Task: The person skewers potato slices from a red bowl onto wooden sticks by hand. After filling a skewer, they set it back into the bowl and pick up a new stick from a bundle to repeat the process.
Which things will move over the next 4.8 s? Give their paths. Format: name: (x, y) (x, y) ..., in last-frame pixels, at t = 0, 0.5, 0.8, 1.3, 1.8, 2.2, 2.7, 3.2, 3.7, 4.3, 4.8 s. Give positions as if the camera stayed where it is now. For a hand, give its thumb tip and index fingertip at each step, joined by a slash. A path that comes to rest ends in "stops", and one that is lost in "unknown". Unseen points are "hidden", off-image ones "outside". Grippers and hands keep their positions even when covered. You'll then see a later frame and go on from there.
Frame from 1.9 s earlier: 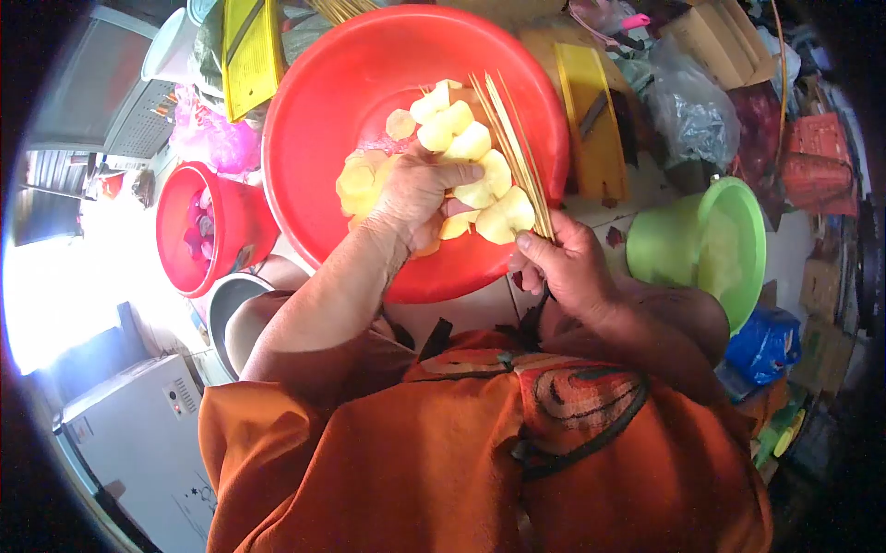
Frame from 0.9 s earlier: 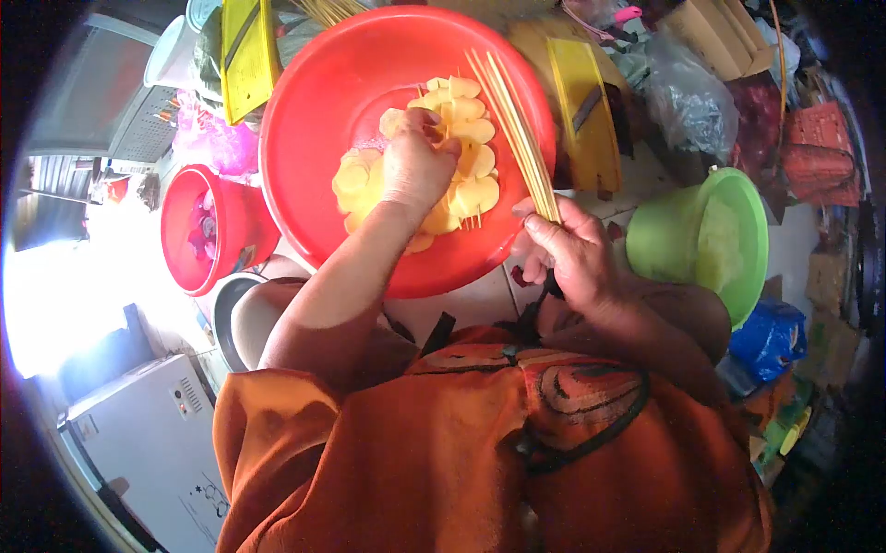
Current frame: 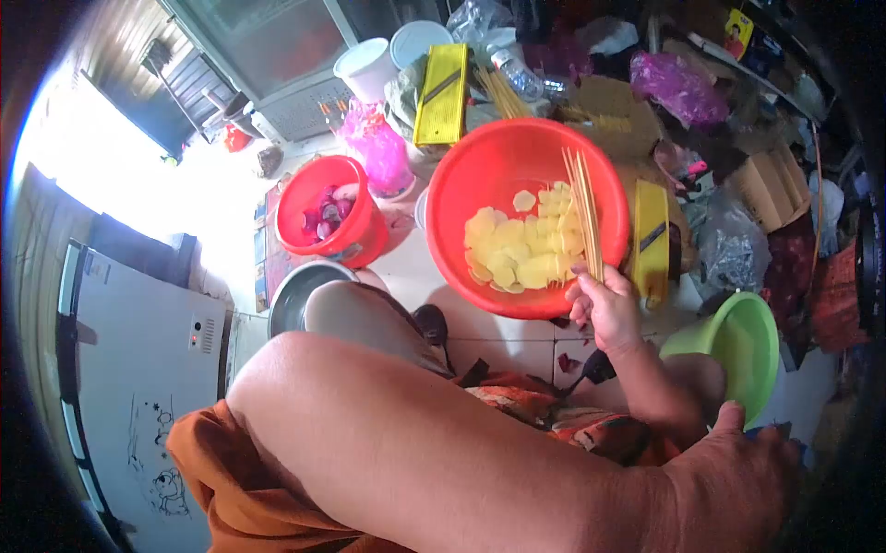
bundle of wooden skewers: (586, 214) (586, 212) (583, 215) (583, 217) (576, 219) (587, 230) (570, 224) (559, 226) (569, 231) (555, 232) (562, 239)
left hand: (563, 527)/(599, 488) outside/(639, 530) outside/(664, 530) (535, 549)/(582, 516) (627, 535)/(672, 506) (649, 523)/(693, 499) (653, 521)/(704, 493) (582, 530)/(642, 493) outside/(691, 548) outside/(677, 530) (643, 538)/(717, 516)
right hand: (582, 272)/(573, 270) (583, 268)/(575, 265) (583, 274)/(573, 270) (582, 271)/(573, 272) (574, 274)/(568, 278) (580, 278)/(575, 287) (579, 283)/(568, 278) (568, 286)/(561, 283) (577, 283)/(569, 283) (564, 291)/(558, 285) (567, 286)/(563, 290)

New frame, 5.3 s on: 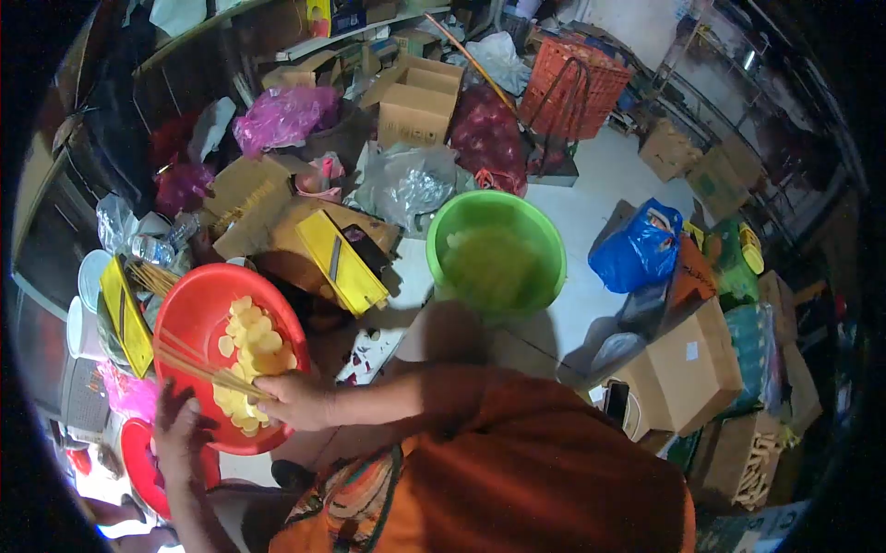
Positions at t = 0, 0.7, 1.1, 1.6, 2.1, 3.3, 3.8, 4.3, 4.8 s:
bundle of wooden skewers: (219, 376) (221, 389) (201, 369) (205, 322) (216, 326) (228, 359) (231, 361) (232, 361) (229, 353)
left hand: (191, 403)/(166, 376) (213, 375)/(217, 376) (217, 366)/(225, 365) (253, 394)/(252, 392) (272, 391)/(266, 391) (244, 397)/(240, 391) (253, 398)/(245, 388) (193, 367)/(196, 362) (185, 370)/(188, 366)
right hand: (256, 402)/(257, 404) (251, 378)/(247, 376) (242, 390)/(244, 392) (227, 340)/(225, 344) (241, 343)/(237, 348) (255, 371)/(255, 376) (258, 374)/(260, 380) (257, 377)/(258, 382) (254, 382)/(257, 383)

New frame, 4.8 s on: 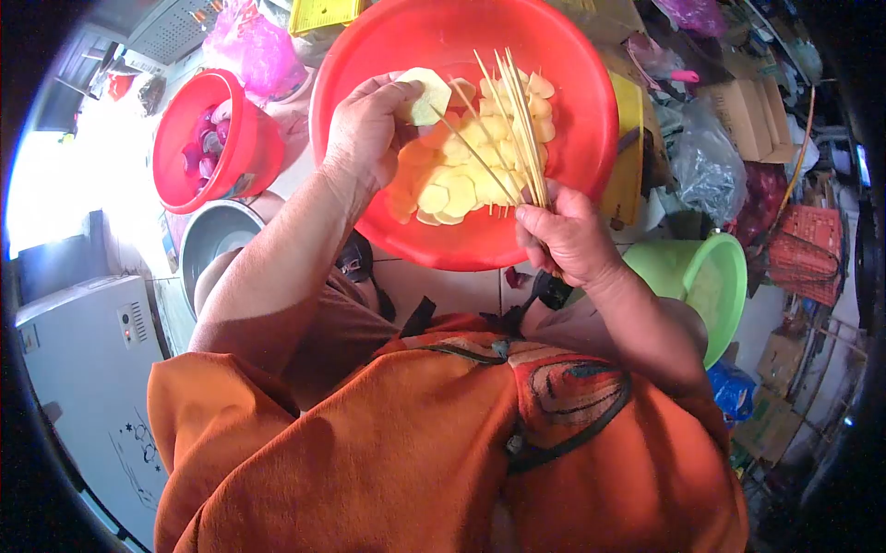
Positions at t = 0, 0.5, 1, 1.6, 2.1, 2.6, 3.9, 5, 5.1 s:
bundle of wooden skewers: (525, 141) (536, 137) (530, 137) (531, 128) (552, 136) (547, 144) (532, 144) (549, 113) (549, 114)
wooden skewer with potato slices: (475, 155) (485, 159) (482, 163) (470, 131) (497, 120) (491, 132) (468, 142) (495, 104) (494, 104)
potato slice: (422, 95) (441, 105) (450, 119) (454, 110) (527, 168) (526, 183) (520, 198) (531, 156) (531, 158)
potato slice: hidden hidden hidden hidden hidden hidden (403, 78) (507, 121) (507, 122)
left hand: (411, 83)/(418, 81) (421, 82)/(428, 85) (431, 91)/(439, 98) (439, 86)/(448, 98) (459, 187)/(439, 162) (433, 150)/(426, 144) (380, 55)/(393, 57) (445, 119)/(431, 121) (447, 129)/(432, 127)
right hand: (524, 211)/(521, 211) (530, 212)/(529, 212) (524, 214)/(523, 212) (522, 192)/(519, 192) (538, 178)/(533, 178) (539, 194)/(533, 193) (536, 208)/(525, 202) (545, 166)/(538, 166) (544, 169)/(538, 169)

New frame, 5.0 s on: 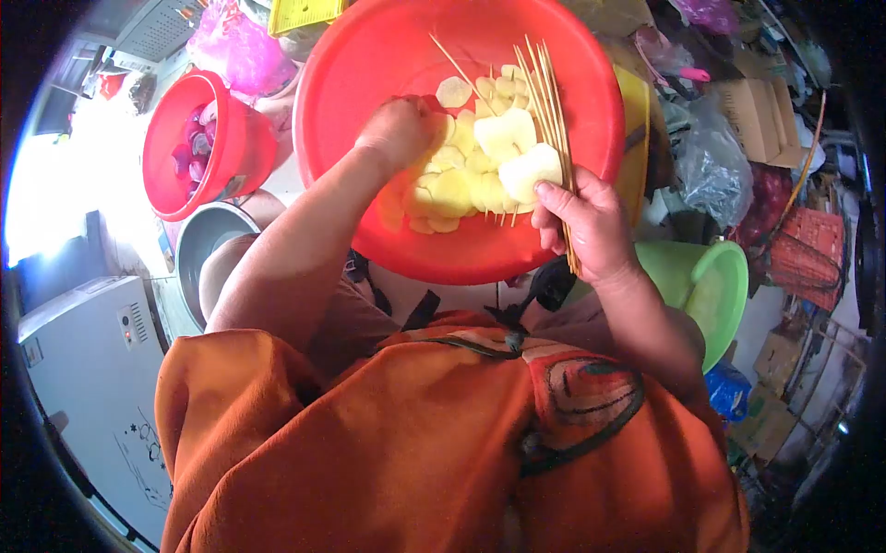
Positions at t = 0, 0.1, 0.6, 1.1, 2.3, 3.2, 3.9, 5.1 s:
bundle of wooden skewers: (552, 124) (551, 126) (551, 140) (535, 155) (523, 161) (542, 151) hidden (545, 157)
wooden skewer with potato slices: (491, 113) (491, 114) (491, 130) (470, 158) (463, 166) (483, 150) hidden (486, 156)
potato slice: (530, 173) (530, 174) (531, 192) (520, 218) (515, 228) (523, 204) hidden (526, 208)
potato slice: (505, 133) (505, 135) (505, 153) (489, 180) (485, 191) (497, 169) hidden (499, 174)
potato slice: hidden hidden hidden (382, 77) (405, 94) (467, 134) hidden (470, 139)
potato slice: hidden hidden hidden hidden hidden hidden (409, 142) (433, 101)
left hand: (439, 123)/(425, 123) (441, 132)/(426, 129) (419, 118)/(406, 120) (373, 69)/(369, 74) (391, 75)/(399, 75) (420, 186)/(415, 177) (399, 120)/(396, 122) (406, 103)/(410, 93)
right hand: (545, 185)/(537, 183) (544, 188)/(537, 186) (546, 204)/(539, 202) (536, 229)/(525, 222) (527, 239)/(516, 229) (537, 213)/(530, 212) unknown

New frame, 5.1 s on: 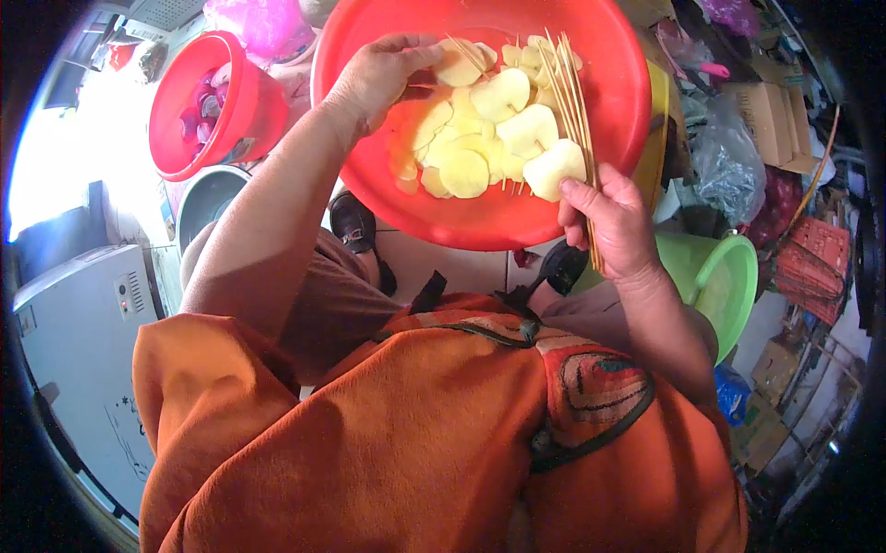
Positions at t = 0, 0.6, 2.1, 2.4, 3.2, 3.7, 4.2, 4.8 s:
bundle of wooden skewers: (576, 118) (568, 120) (553, 119) (554, 119) (568, 116) stops
wooden skewer with potato slices: (515, 112) (505, 121) (492, 125) (494, 125) (506, 118) stops
potato slice: (554, 169) (548, 179) (539, 186) (539, 183) (547, 174) stops
potato slice: (527, 131) (520, 142) (510, 147) (511, 146) (520, 136) stops
potato slice: (500, 94) (489, 103) (478, 108) (480, 108) (491, 100) stops
potato slice: hidden (430, 77) (428, 51) (459, 80) (472, 73) (480, 69) (483, 72) (478, 76)
left hand: (432, 61)/(435, 53) (423, 69)/(422, 71) (413, 29)/(428, 38) (451, 60)/(453, 74) (419, 136)/(424, 127) (418, 114)/(419, 103) (433, 134)/(432, 124) (425, 78)/(412, 78)
right hand: (569, 180)/(563, 181) (565, 189)/(558, 187) (553, 196)/(546, 195) (553, 192)/(547, 190) unknown

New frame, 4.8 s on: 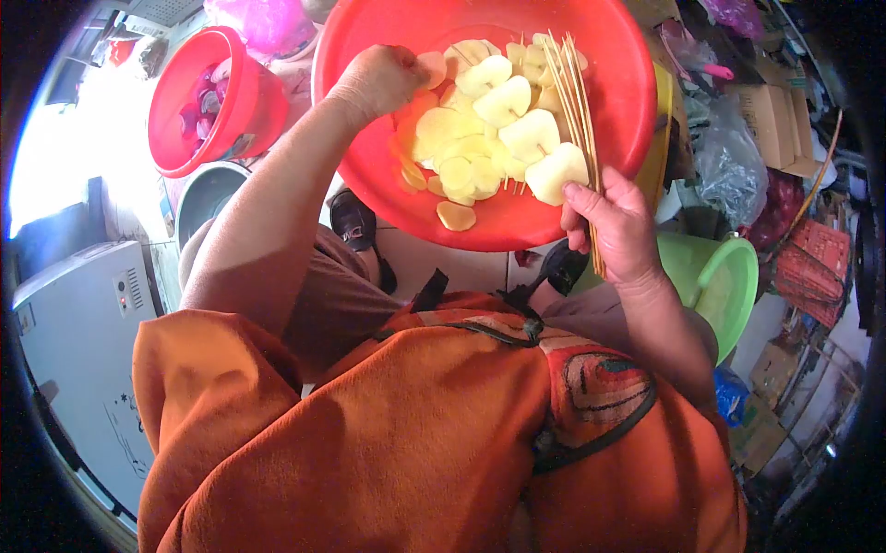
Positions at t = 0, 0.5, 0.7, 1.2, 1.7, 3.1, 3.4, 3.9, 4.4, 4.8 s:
bundle of wooden skewers: (577, 116) (580, 116) (582, 117) (577, 116) (566, 117) (561, 116) (561, 118) (570, 117) (577, 125) (625, 155)
wooden skewer with potato slices: (515, 118) (517, 116) (519, 117) (515, 118) (504, 122) (498, 124) (503, 126) (508, 122) (520, 131) (556, 131)
potato slice: (555, 173) (556, 172) (558, 171) (555, 172) (549, 180) (543, 185) (545, 187) (548, 181) (552, 197) hidden
potato slice: (501, 101) (503, 98) (506, 99) (500, 100) (489, 104) (484, 107) (488, 109) (494, 104) (509, 113) hidden
potato slice: (483, 75) (486, 74) (488, 73) (483, 75) (468, 76) (462, 77) (469, 78) (474, 74) (497, 83) hidden
potato slice: hidden hidden hidden hidden (419, 49) (427, 41) (444, 51) (452, 53) (478, 53) hidden
left hand: (428, 75)/(415, 75) (424, 84)/(420, 73) (438, 67)/(430, 65) (424, 117)/(409, 102) (406, 34)/(414, 29) (411, 14)/(422, 22) (432, 29)/(442, 44) (445, 38)/(452, 46) (480, 66)/(472, 51) (456, 47)/(441, 39)
right hand: (572, 184)/(566, 184) (573, 186)/(565, 183) (574, 184)/(565, 182) (572, 184)/(565, 184) (567, 193)/(557, 188) (557, 200)/(552, 192) (559, 200)/(551, 194) (561, 199)/(556, 193) (564, 212)/(557, 201) (598, 200)/(589, 197)

